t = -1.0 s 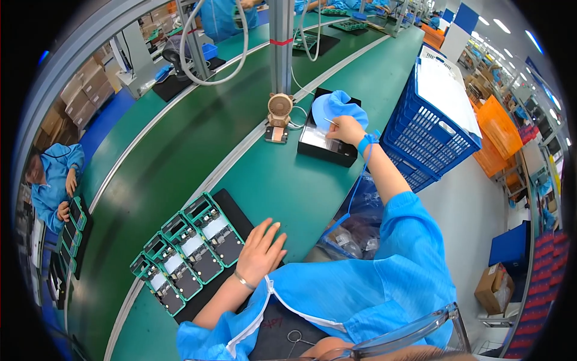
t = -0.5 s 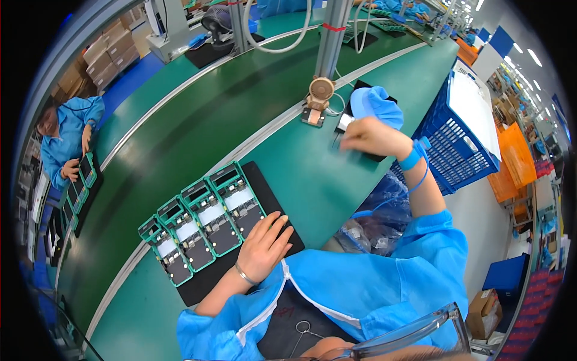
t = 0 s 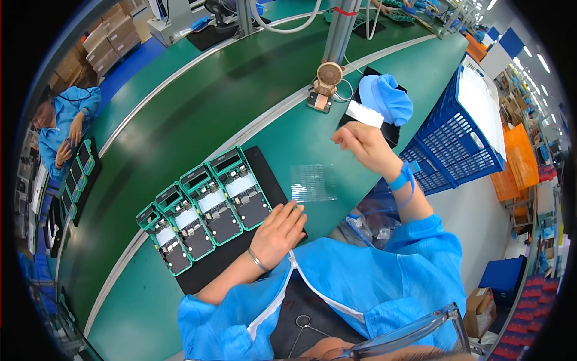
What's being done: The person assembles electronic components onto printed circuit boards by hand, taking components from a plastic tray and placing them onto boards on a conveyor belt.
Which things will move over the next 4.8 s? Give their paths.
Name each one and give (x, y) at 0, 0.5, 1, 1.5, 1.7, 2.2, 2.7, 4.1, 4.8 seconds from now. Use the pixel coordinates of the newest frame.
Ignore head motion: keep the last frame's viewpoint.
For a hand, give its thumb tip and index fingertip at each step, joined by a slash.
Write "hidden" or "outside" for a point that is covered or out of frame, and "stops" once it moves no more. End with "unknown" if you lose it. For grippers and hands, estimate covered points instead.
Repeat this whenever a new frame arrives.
metal tweezers: (346, 138) (343, 210) (338, 211) (336, 211) (335, 211) (335, 210) (328, 212) (223, 204) (290, 183)
left hand: (299, 234)/(303, 217) (300, 229)/(301, 200) (300, 228)/(300, 200) (300, 229)/(301, 200) (300, 230)/(301, 201) (301, 230)/(302, 201) (302, 227)/(301, 201) (220, 224)/(212, 209) (232, 228)/(225, 211)
right hand: (339, 137)/(334, 142) (332, 212)/(326, 204) (332, 216)/(324, 209) (332, 215)/(324, 209) (332, 215)/(324, 210) (332, 217)/(324, 209) (327, 218)/(321, 211) (237, 214)/(219, 208) (291, 188)/(278, 182)

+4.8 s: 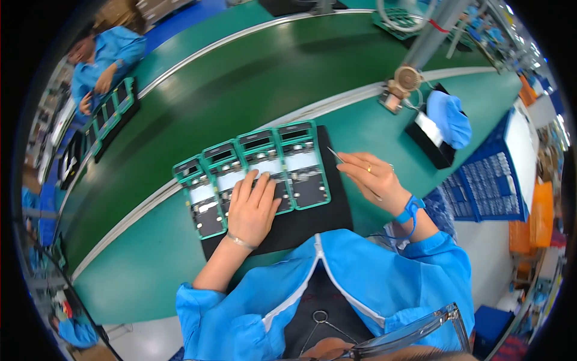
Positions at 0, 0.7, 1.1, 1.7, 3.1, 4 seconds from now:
metal tweezers: (352, 172) (373, 209) (320, 192) (237, 187) (377, 213) (211, 198)
left hand: (276, 203)/(275, 184) (343, 226)/(353, 205) (283, 212)/(287, 198) (232, 202)/(227, 189) (343, 225)/(354, 205) (204, 211)/(200, 200)
right hand: (349, 178)/(341, 169) (375, 219)/(369, 209) (324, 203)/(313, 194) (252, 197)/(236, 190) (372, 217)/(369, 207) (229, 210)/(210, 201)

